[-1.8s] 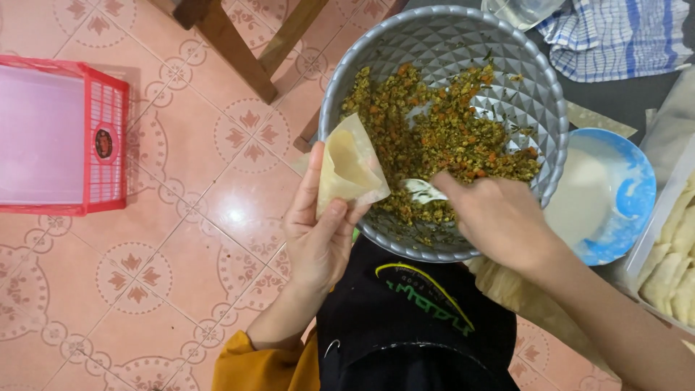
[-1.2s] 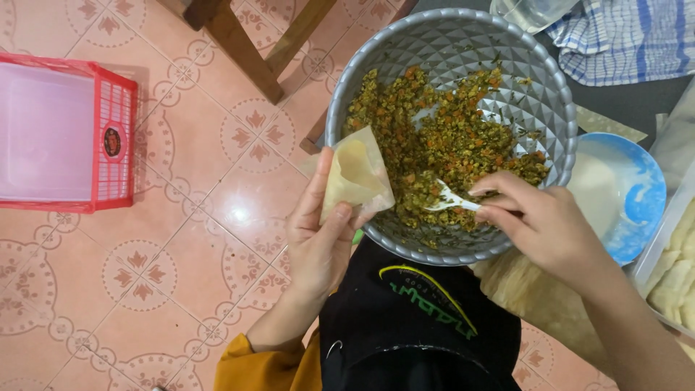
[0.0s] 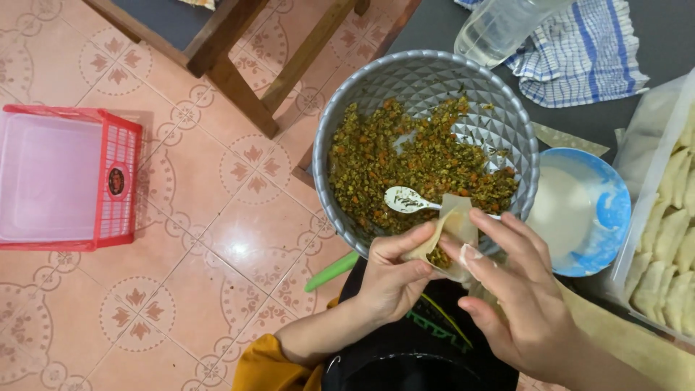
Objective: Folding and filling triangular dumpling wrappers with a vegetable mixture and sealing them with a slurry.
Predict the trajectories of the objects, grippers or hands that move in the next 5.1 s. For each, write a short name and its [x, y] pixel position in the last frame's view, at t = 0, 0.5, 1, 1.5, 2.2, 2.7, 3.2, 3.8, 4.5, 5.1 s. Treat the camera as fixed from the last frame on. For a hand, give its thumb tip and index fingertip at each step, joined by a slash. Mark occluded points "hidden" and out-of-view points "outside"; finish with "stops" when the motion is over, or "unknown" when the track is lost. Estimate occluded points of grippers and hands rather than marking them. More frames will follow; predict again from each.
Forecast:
triangular dumpling wrapper: [445, 237] [462, 262] [470, 275] [489, 288] [503, 298] [475, 314] [498, 290] [492, 264] [475, 257] [495, 296]
left hand: [426, 266]/[430, 227] [443, 282]/[453, 236] [439, 286]/[464, 240] [458, 287]/[481, 250] [468, 264]/[477, 233] [463, 245]/[485, 218] [468, 297]/[483, 198] [462, 260]/[488, 280] [464, 286]/[481, 272] [495, 329]/[524, 302]
right hand: [462, 293]/[473, 248] [488, 276]/[527, 235] [492, 304]/[492, 280] [505, 302]/[493, 283] [577, 337]/[672, 298] [468, 345]/[473, 304] [476, 305]/[548, 229] [508, 306]/[522, 293] [587, 280]/[560, 266] [519, 310]/[545, 247]

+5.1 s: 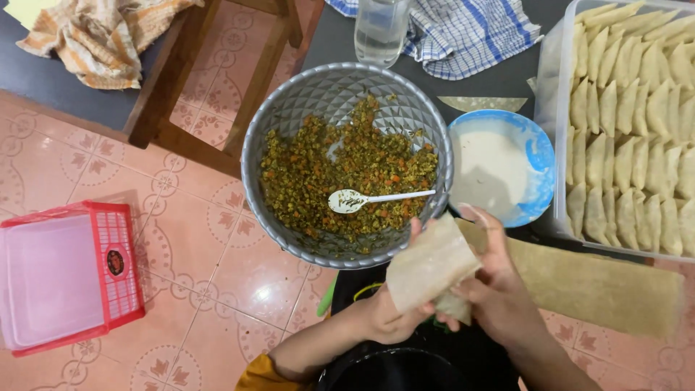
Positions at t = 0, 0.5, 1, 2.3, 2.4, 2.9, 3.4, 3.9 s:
triangular dumpling wrapper: [434, 269] [438, 281] [411, 234] [442, 262] [431, 257] [438, 274] [439, 258] [446, 261]
left hand: [433, 301]/[462, 267] [406, 269]/[421, 288] [425, 260]/[415, 218] [439, 283]/[444, 212] [429, 269]/[425, 191] [435, 263]/[414, 181] [445, 261]/[461, 238] [447, 258]/[457, 247]
right hand: [457, 277]/[476, 209] [469, 276]/[515, 211] [482, 206]/[475, 167] [469, 251]/[487, 220] [457, 274]/[479, 252] [467, 278]/[485, 252] [489, 276]/[502, 255] [480, 265]/[506, 243]

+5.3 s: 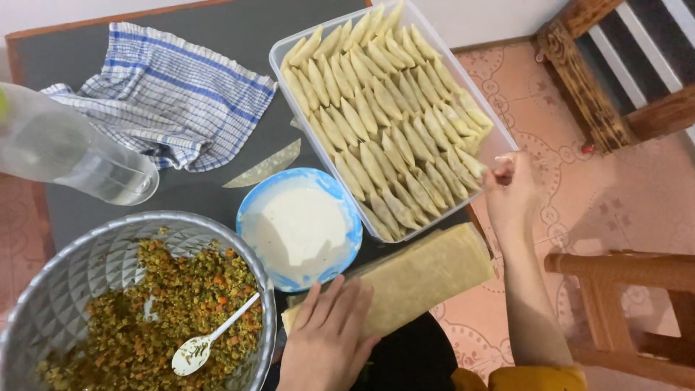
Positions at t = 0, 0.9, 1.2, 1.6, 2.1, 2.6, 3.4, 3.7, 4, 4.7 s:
triangular dumpling wrapper: [494, 174] [488, 168] [482, 164] [479, 168] [482, 169] [481, 170] [501, 172] stops
left hand: [376, 338]/[365, 288] [366, 345]/[353, 301] [364, 344]/[353, 301] [367, 341]/[353, 296] [368, 343]/[354, 296] [368, 342]/[357, 295] [378, 345]/[358, 273] [386, 346]/[365, 276] [388, 349]/[369, 284] [287, 371]/[274, 349]
right hand: [487, 172]/[502, 160] [510, 157]/[483, 132] [500, 156]/[484, 123] [489, 163]/[473, 134] [502, 158]/[479, 127] [496, 161]/[482, 131] [415, 265]/[415, 200] [422, 262]/[430, 189] [426, 264]/[440, 203] [331, 384]/[322, 358]

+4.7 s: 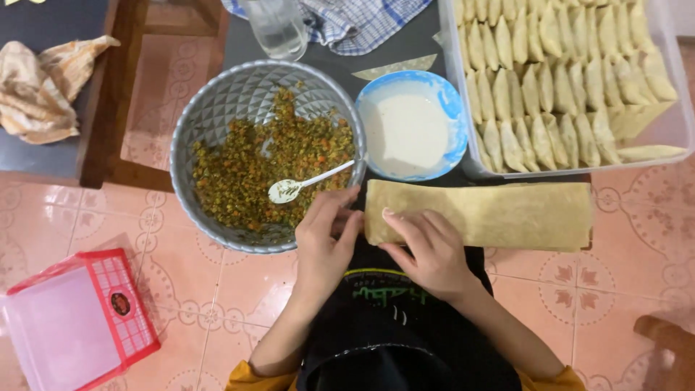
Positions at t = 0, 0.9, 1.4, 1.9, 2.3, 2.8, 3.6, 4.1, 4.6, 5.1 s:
triangular dumpling wrapper: [480, 215] [472, 213] [461, 214] [645, 218] [417, 231] [404, 222] [396, 252] [364, 223] [382, 260] [184, 243]
left hand: [357, 213]/[356, 190] [370, 233]/[365, 223] [366, 248]/[386, 215] [377, 249]/[386, 208] [396, 246]/[410, 230] [381, 241]/[383, 211] [357, 254]/[371, 201] [335, 212]/[352, 174] [351, 290]/[371, 229] [209, 277]/[173, 236]
right hand: [384, 245]/[392, 209] [386, 240]/[388, 204] [389, 219]/[401, 177] [575, 296]/[577, 273] [460, 201]/[460, 152] [408, 241]/[389, 105] [411, 234]/[432, 175] [373, 288]/[374, 234] [395, 223]/[393, 157] [312, 195]/[286, 182]

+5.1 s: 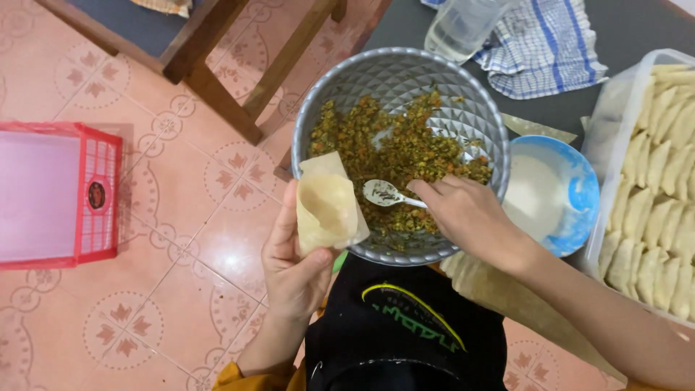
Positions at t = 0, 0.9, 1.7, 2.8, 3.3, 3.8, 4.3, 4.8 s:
white plastic spoon: [402, 198] [440, 166] [475, 190] [489, 212] [410, 179] stops
triangular dumpling wrapper: [328, 206] [323, 197] [349, 201] [398, 206] [416, 228] [440, 239] [417, 256] [479, 250]
left hand: [329, 251]/[297, 187] [320, 227]/[296, 177] [350, 230]/[335, 181] [398, 239]/[381, 189] [410, 255]/[404, 204] [426, 254]/[438, 215] [417, 236]/[431, 186] [428, 271]/[436, 257]
right hand: [432, 208]/[414, 184] [464, 167]/[459, 138] [504, 191]/[506, 162] [527, 263]/[534, 262] [449, 267]/[465, 210] [437, 300]/[481, 240] [444, 282]/[416, 264] [470, 258]/[506, 223]

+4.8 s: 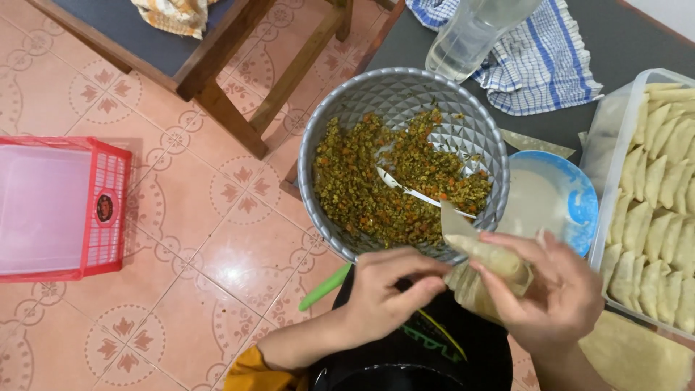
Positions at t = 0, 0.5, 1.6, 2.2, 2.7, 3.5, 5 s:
triangular dumpling wrapper: [486, 261] [441, 246] [455, 290] [452, 284] [446, 278] [446, 249] [471, 290]
left hand: [437, 281]/[444, 268] [430, 264]/[447, 255] [427, 306]/[455, 289] [423, 270]/[428, 287] [423, 268]/[429, 283] [449, 259]/[460, 236] [478, 290]/[461, 198]
right hand: [478, 268]/[513, 234] [474, 275]/[501, 224] [493, 301]/[468, 239] [482, 292]/[516, 231] [475, 284]/[506, 238] [570, 248]/[537, 230] [514, 318]/[525, 319]

